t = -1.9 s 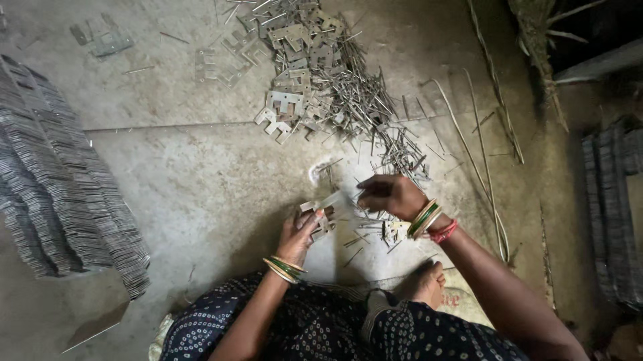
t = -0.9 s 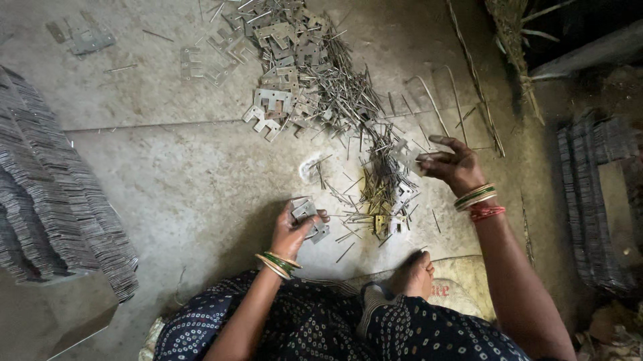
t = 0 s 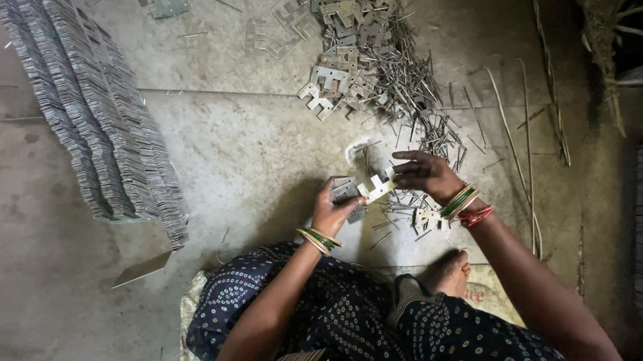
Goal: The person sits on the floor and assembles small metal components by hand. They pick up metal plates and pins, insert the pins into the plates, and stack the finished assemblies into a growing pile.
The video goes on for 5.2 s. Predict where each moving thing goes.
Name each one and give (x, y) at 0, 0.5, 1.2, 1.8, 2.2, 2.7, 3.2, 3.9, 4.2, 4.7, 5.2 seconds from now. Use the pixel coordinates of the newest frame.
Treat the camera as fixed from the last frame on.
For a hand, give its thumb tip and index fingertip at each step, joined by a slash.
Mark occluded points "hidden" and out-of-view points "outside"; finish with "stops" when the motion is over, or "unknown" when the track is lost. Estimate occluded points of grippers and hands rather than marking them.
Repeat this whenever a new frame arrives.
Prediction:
stack of notched metal hinge plates: (347, 198) (344, 196) (345, 203) (343, 196) (341, 197) (338, 188) (335, 184) (336, 186) (336, 190) (336, 188) (339, 192)
notched metal hinge plate: hidden hidden hidden hidden (429, 131) (404, 145) hidden hidden hidden hidden hidden
notched metal hinge plate: hidden hidden hidden hidden hidden hidden hidden hidden hidden (402, 105) (427, 119)
left hand: (362, 200)/(353, 182) (360, 195)/(350, 179) (355, 195)/(349, 184) (352, 194)/(349, 177) (349, 195)/(344, 177) (350, 190)/(341, 170) (338, 182)/(326, 161) (346, 183)/(336, 162) (344, 187)/(335, 164) (346, 186)/(337, 166) (349, 190)/(340, 167)
right hand: (404, 182)/(396, 156) (397, 182)/(393, 169) (424, 99)/(436, 97) (418, 125)/(428, 119) (423, 129)/(438, 121) (419, 161)/(420, 155) (406, 110)/(401, 116) (441, 161)/(449, 155) (394, 128)/(406, 109) (416, 112)/(424, 88) (427, 134)/(428, 106)

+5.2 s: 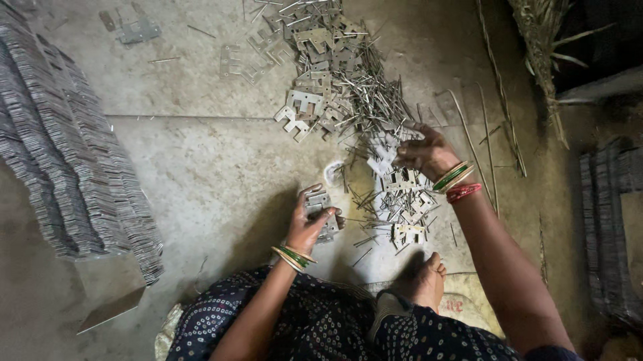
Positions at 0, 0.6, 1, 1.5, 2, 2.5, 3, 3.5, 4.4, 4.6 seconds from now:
stack of notched metal hinge plates: (321, 214) (324, 212) (321, 214) (316, 205) (317, 208) (314, 203) (312, 198) stops
notched metal hinge plate: (404, 138) (340, 200) hidden hidden hidden hidden hidden hidden hidden hidden
bunch of thin metal pins: (377, 100) (377, 100) (377, 100) (372, 89) (383, 89) (383, 89) (383, 89) (383, 89) (371, 125) (377, 145)
left hand: (331, 211)/(321, 188) (335, 212)/(328, 194) (331, 213)/(322, 195) (323, 204)/(316, 186) (327, 207)/(319, 187) (315, 197)/(312, 185) (311, 192)/(314, 176) (311, 196)/(309, 179) (310, 197)/(305, 178) (313, 196)/(308, 174)
right hand: (405, 152)/(404, 126) (357, 195)/(352, 175) (374, 122)/(379, 112) (365, 123)/(381, 88) (352, 123)/(347, 113) (344, 104)/(324, 103) (338, 109)/(321, 108) (400, 64)/(395, 55) (390, 118)/(366, 111) (409, 153)/(384, 147)

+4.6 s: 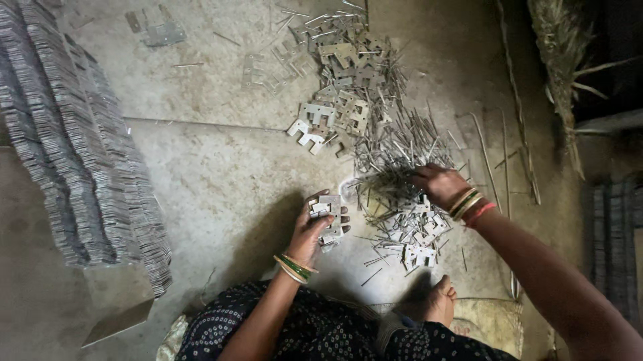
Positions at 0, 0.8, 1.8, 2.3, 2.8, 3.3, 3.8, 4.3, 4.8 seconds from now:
stack of notched metal hinge plates: (328, 219) (326, 220) (316, 216) (304, 235) (301, 229) (295, 226) (287, 217) (286, 217) (290, 221)
bunch of thin metal pins: (404, 176) (405, 185) (377, 194) stops
handful of metal hinge plates: hidden hidden hidden hidden (324, 125) (324, 125) (316, 119) (334, 128) (324, 151)
left hand: (330, 219)/(327, 196) (330, 219)/(326, 195) (325, 213)/(316, 191) (290, 221)/(305, 212) (291, 212)/(308, 203) (283, 208)/(304, 196) (280, 201)/(296, 192) (281, 203)/(293, 190) (292, 212)/(287, 195)
right hand: (429, 179)/(404, 172) (431, 186)/(410, 181) (385, 128)/(385, 122) (397, 191)/(395, 187) (351, 192)/(344, 188) (363, 125)/(360, 112) (319, 117)/(312, 95) (372, 124)/(357, 116) (335, 183)/(337, 171)

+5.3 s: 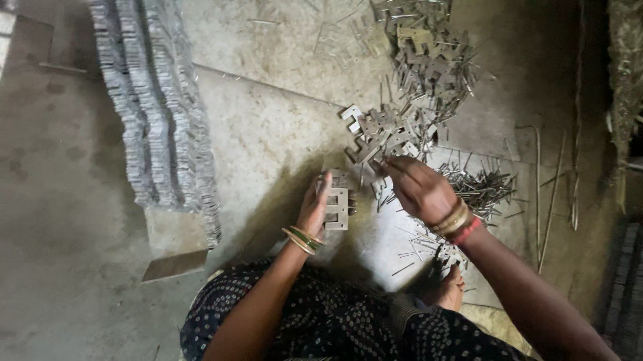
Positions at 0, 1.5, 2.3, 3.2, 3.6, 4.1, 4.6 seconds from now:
notched metal hinge plate: hidden (418, 195) (463, 205) stops
left hand: (325, 178)/(335, 180) (328, 179)/(354, 184) (344, 197)/(343, 180) (317, 175)/(343, 180) (314, 175)/(346, 184) (323, 176)/(337, 172) (299, 171)/(336, 172)
right hand: (398, 178)/(392, 164) (442, 201)/(440, 198) (397, 201)/(394, 186) (392, 140)/(374, 123) (401, 148)/(382, 133) (395, 149)/(386, 148) (370, 153)/(354, 139)

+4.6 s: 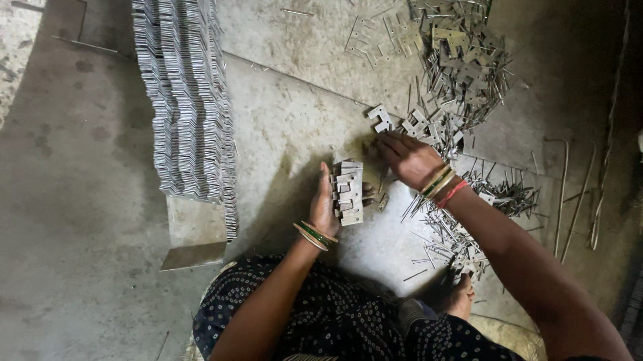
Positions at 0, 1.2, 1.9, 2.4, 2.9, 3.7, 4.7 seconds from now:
stack of notched metal hinge plates: (348, 192) (356, 194) (370, 219) (391, 243) (390, 251) (385, 253) (331, 225)
notched metal hinge plate: hidden (404, 206) (408, 229) (425, 246) (429, 255) (427, 253) hidden
left hand: (321, 167)/(357, 170) (366, 195)/(356, 164) (383, 226)/(382, 200) (407, 250)/(402, 228) (406, 256)/(399, 237) (400, 258)/(392, 236) (340, 225)/(338, 210)
right hand: (392, 154)/(378, 139) (411, 215)/(411, 206) (423, 237)/(425, 222) (440, 256)/(445, 241) (443, 264)/(447, 249) (443, 264)/(446, 250) (450, 142)/(456, 128)

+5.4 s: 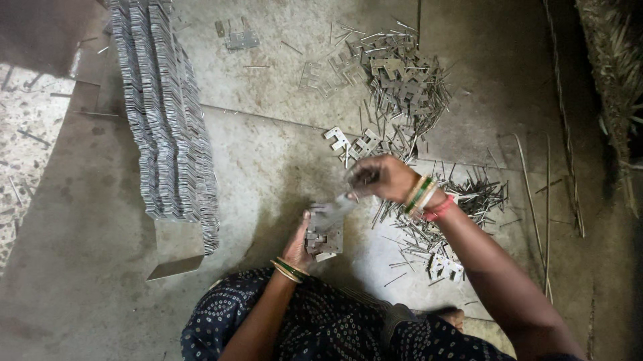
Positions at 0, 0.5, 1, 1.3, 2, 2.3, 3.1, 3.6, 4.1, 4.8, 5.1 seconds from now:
stack of notched metal hinge plates: (325, 235) (317, 229) (322, 229) (324, 233) (338, 260) (333, 261) (325, 243) (326, 241) (323, 239) (325, 240) (328, 241)
left hand: (308, 213)/(325, 215) (321, 225)/(323, 217) (287, 209)/(324, 211) (284, 213)/(327, 214) (303, 225)/(344, 227) (314, 231)/(346, 241) (317, 227)/(328, 221) (320, 227)/(328, 224) (318, 224)/(329, 225) (323, 221)/(331, 221) (307, 213)/(333, 219)
right hand: (361, 191)/(354, 179) (380, 143)/(367, 136) (441, 215)/(427, 202) (417, 221)/(411, 222) (338, 253)/(332, 241) (350, 258)/(342, 250) (369, 229)/(389, 205) (362, 203)/(362, 187) (381, 182)/(376, 157) (381, 210)/(368, 197) (396, 194)/(379, 184)

